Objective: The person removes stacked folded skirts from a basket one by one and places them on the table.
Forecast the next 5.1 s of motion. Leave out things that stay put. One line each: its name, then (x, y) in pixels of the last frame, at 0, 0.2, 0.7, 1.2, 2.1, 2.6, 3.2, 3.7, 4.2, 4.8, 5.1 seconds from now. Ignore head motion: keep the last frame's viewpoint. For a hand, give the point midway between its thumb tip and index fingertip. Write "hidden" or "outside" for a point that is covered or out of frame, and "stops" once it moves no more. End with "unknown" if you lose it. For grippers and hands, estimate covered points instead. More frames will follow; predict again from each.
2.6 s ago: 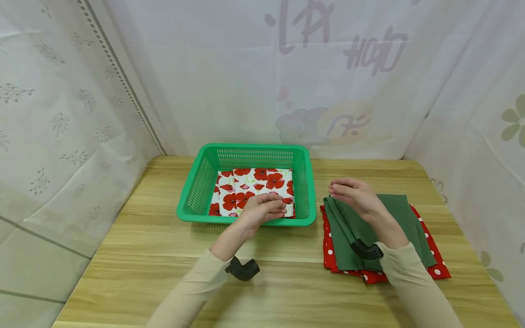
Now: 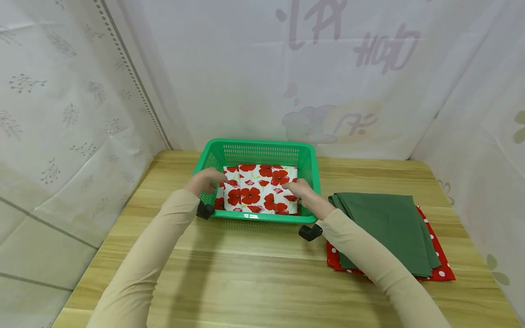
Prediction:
folded white skirt with red flowers: (258, 190) (258, 190) (259, 189) (258, 190) (256, 189) (255, 190) (256, 184) (264, 179) (278, 177) (302, 179) (317, 183)
left hand: (214, 177) (214, 175) (216, 181) (220, 186) (219, 187) (221, 183) (223, 172) (230, 163) (240, 159) (260, 161) (273, 165)
right hand: (283, 185) (284, 185) (284, 185) (281, 185) (271, 193) (270, 191) (277, 179) (289, 173) (305, 173) (330, 178) (346, 182)

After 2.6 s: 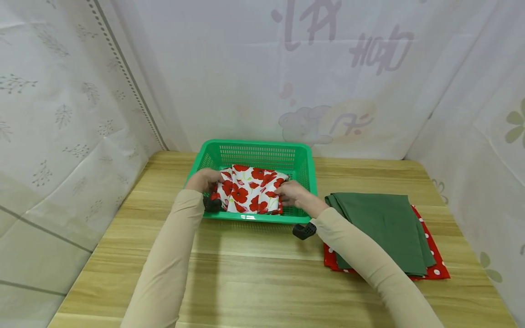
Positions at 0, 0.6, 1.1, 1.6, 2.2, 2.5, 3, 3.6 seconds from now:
folded white skirt with red flowers: (251, 190) (252, 185) (261, 180) (274, 178) (296, 180) (311, 184) (340, 191) hidden
left hand: (217, 184) (220, 173) (226, 164) (236, 160) (256, 161) (269, 166) (295, 172) unknown
right hand: (267, 191) (273, 180) (285, 174) (302, 174) (327, 178) (342, 183) (373, 189) unknown

